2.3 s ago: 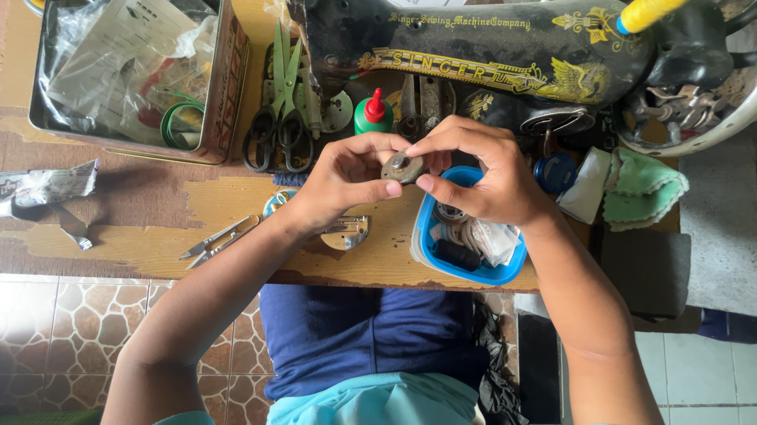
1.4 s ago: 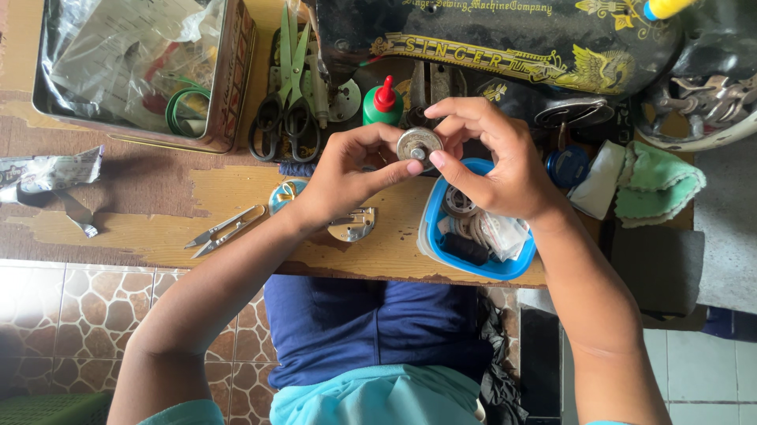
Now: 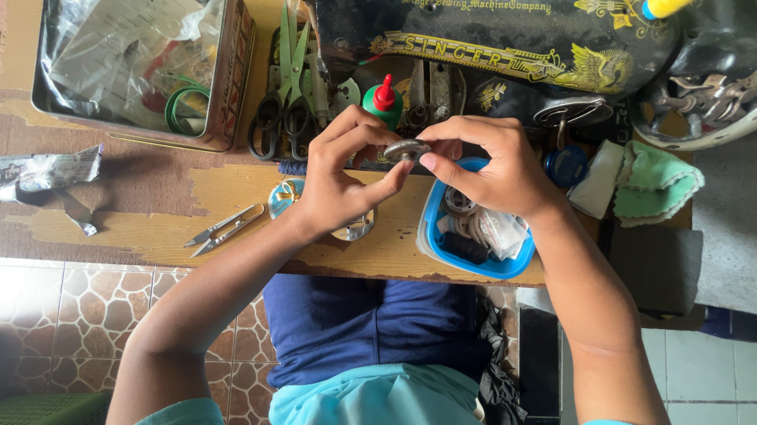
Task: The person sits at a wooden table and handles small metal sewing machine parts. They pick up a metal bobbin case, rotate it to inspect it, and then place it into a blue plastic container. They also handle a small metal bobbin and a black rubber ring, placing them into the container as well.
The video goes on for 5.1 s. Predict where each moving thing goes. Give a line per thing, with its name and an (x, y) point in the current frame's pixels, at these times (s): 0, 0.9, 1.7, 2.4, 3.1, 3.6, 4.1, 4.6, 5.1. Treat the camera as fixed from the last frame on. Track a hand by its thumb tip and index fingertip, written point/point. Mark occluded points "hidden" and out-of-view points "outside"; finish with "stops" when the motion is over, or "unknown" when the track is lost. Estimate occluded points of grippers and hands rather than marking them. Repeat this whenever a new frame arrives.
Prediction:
round metal disc with a center stud: (407, 150) (409, 141) (413, 135) (413, 139) (419, 145) (418, 137) (415, 149) (421, 147) (428, 132)
left hand: (406, 166)/(395, 147) (406, 155)/(401, 127) (415, 171)/(408, 107) (409, 171)/(406, 106) (419, 175)/(408, 113) (415, 168)/(402, 115) (420, 179)/(400, 140) (423, 169)/(403, 128) (431, 160)/(410, 105)
right hand: (426, 158)/(424, 140) (426, 155)/(423, 129) (429, 156)/(429, 131) (425, 163)/(443, 96) (427, 156)/(422, 114) (425, 159)/(421, 111) (425, 160)/(419, 124) (430, 164)/(415, 118) (427, 168)/(422, 103)

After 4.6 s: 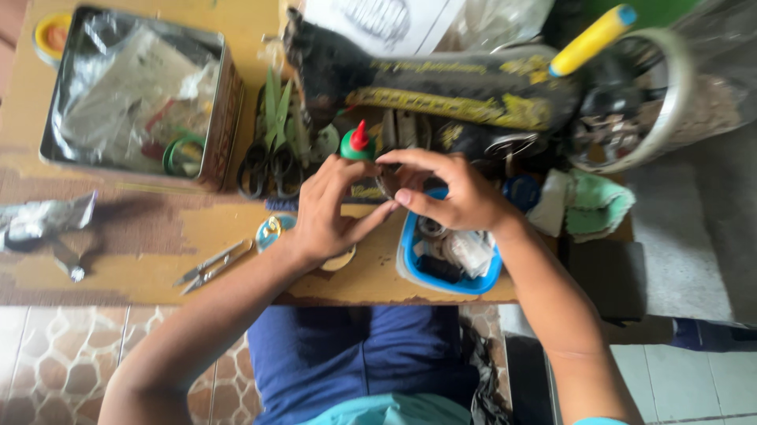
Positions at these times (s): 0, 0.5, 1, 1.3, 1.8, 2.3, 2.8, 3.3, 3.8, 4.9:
round metal disc with a center stud: (389, 183) (393, 171) (395, 183) (389, 178) (392, 184) (387, 192) (386, 190) (386, 182) (396, 169) (391, 186)
left hand: (393, 202)/(371, 169) (398, 194)/(376, 150) (387, 209)/(371, 166) (382, 204)/(374, 155) (370, 186)/(365, 187) (372, 189)/(363, 196) (372, 189)/(363, 195) (367, 185)/(361, 186) (371, 184)/(374, 150) (390, 208)/(386, 179)
right hand: (398, 197)/(382, 160) (395, 200)/(386, 147) (397, 184)/(387, 156) (397, 203)/(385, 150) (396, 206)/(388, 158) (394, 216)/(381, 169) (390, 214)/(381, 167) (391, 203)/(387, 155) (400, 188)/(404, 143) (393, 201)/(384, 160)

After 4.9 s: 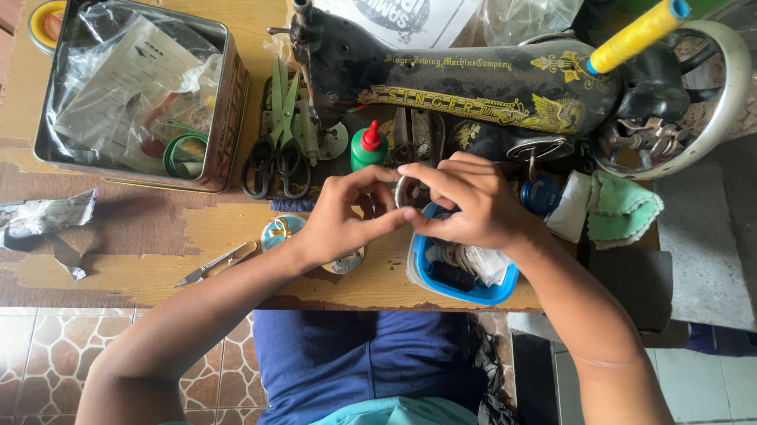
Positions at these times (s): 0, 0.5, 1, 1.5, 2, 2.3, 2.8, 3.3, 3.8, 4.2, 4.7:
left hand: (406, 216)/(403, 184) (398, 198)/(401, 189) (391, 191)/(402, 173) (397, 198)/(405, 181) (398, 204)/(393, 193) (398, 212)/(392, 205) (397, 209)/(393, 213) (397, 216)/(398, 205) (394, 212)/(384, 204) (394, 209)/(389, 190) (396, 212)/(385, 192)
right hand: (410, 209)/(403, 166) (412, 204)/(405, 167) (407, 206)/(408, 155) (410, 211)/(411, 162) (411, 215)/(409, 166) (413, 221)/(410, 170) (424, 219)/(407, 174) (419, 227)/(402, 174) (412, 226)/(400, 173) (409, 221)/(399, 166) (409, 220)/(399, 172)

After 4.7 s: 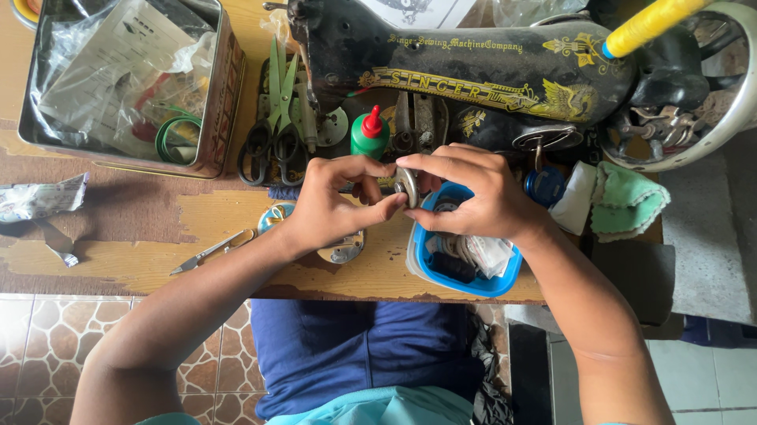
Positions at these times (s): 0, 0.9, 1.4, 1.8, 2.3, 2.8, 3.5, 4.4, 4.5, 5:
round metal disc with a center stud: (407, 187) (407, 189) (411, 183) (424, 175) (417, 174) (412, 181) (421, 181) (568, 251) (578, 253) (570, 254)
left hand: (398, 201)/(388, 180) (397, 205)/(390, 182) (398, 200)/(402, 166) (394, 185)/(397, 158) (396, 184)/(393, 182) (398, 185)/(386, 190) (400, 189)/(392, 184) (550, 255)/(545, 242) (560, 262)/(559, 241) (564, 257)/(564, 243)
right hand: (412, 209)/(402, 159) (412, 214)/(401, 161) (415, 207)/(407, 155) (419, 200)/(421, 147) (415, 195)/(416, 147) (414, 199)/(410, 156) (422, 201)/(422, 160) (542, 265)/(588, 231) (550, 264)/(598, 231) (538, 266)/(587, 232)

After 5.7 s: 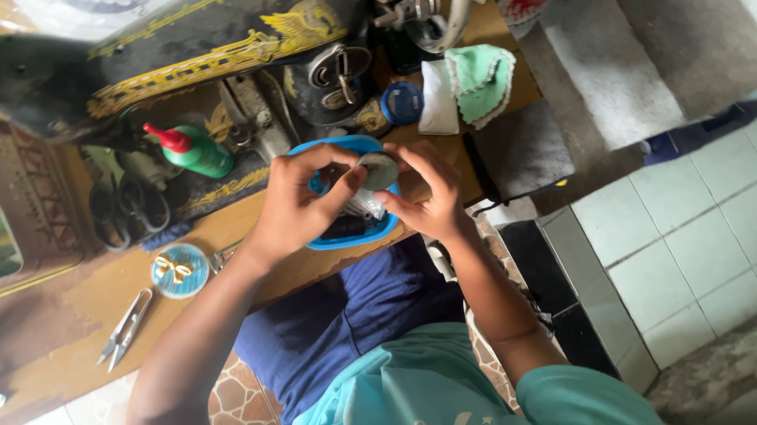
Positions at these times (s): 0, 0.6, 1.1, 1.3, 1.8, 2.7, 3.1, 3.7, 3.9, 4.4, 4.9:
round metal disc with a center stud: (377, 171) (372, 164) (365, 159) (362, 154) (354, 154) (351, 155) (360, 157) stops
light green cloth: (480, 83) (480, 83) (480, 83) (465, 82) (479, 53) stops
dark grey folded cloth: (520, 151) (520, 151) (520, 151) (520, 151) (520, 151) (520, 151) (520, 151) (519, 149) (503, 141) (475, 149) (475, 149)
left hand: (361, 171)/(358, 165) (368, 190)/(366, 131) (359, 190)/(357, 133) (358, 185)/(351, 130) (351, 187)/(341, 127) (349, 189)/(338, 131) (359, 188)/(351, 130) (365, 191)/(355, 131) (365, 190)/(354, 130) (361, 194)/(357, 138) (349, 171)/(350, 146)
right hand: (376, 191)/(399, 147) (369, 182)/(389, 156) (401, 174)/(401, 147) (440, 92)/(439, 70) (394, 42)/(404, 12) (389, 36)/(398, 7) (420, 85)/(415, 62) (470, 144)/(484, 128) (476, 131)/(489, 116) (379, 165)/(381, 155) (377, 161)/(389, 156)

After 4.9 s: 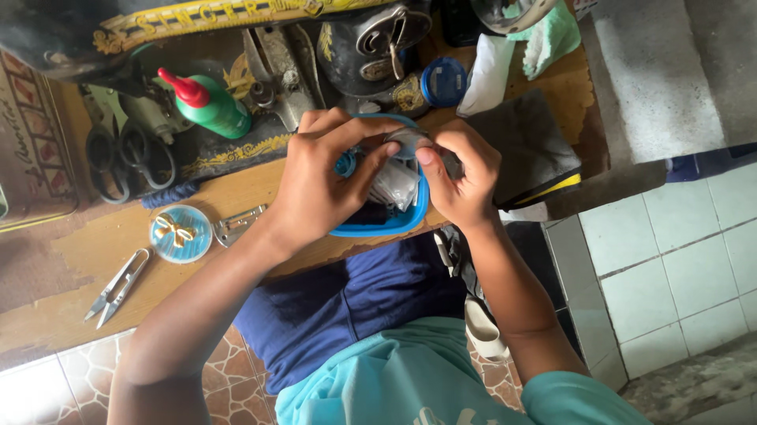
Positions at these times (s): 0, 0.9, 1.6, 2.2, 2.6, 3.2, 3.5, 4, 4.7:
left hand: (389, 153)/(397, 125) (402, 168)/(392, 104) (391, 158)/(395, 108) (401, 168)/(391, 110) (404, 179)/(400, 114) (396, 162)/(395, 131) (390, 160)/(395, 132) (380, 143)/(384, 114) (393, 151)/(381, 137)
right hand: (419, 145)/(432, 141) (414, 149)/(432, 130) (403, 154)/(431, 106) (403, 155)/(430, 120) (401, 161)/(431, 123) (394, 162)/(434, 132) (393, 159)/(430, 123) (402, 156)/(429, 112) (400, 150)/(423, 109)

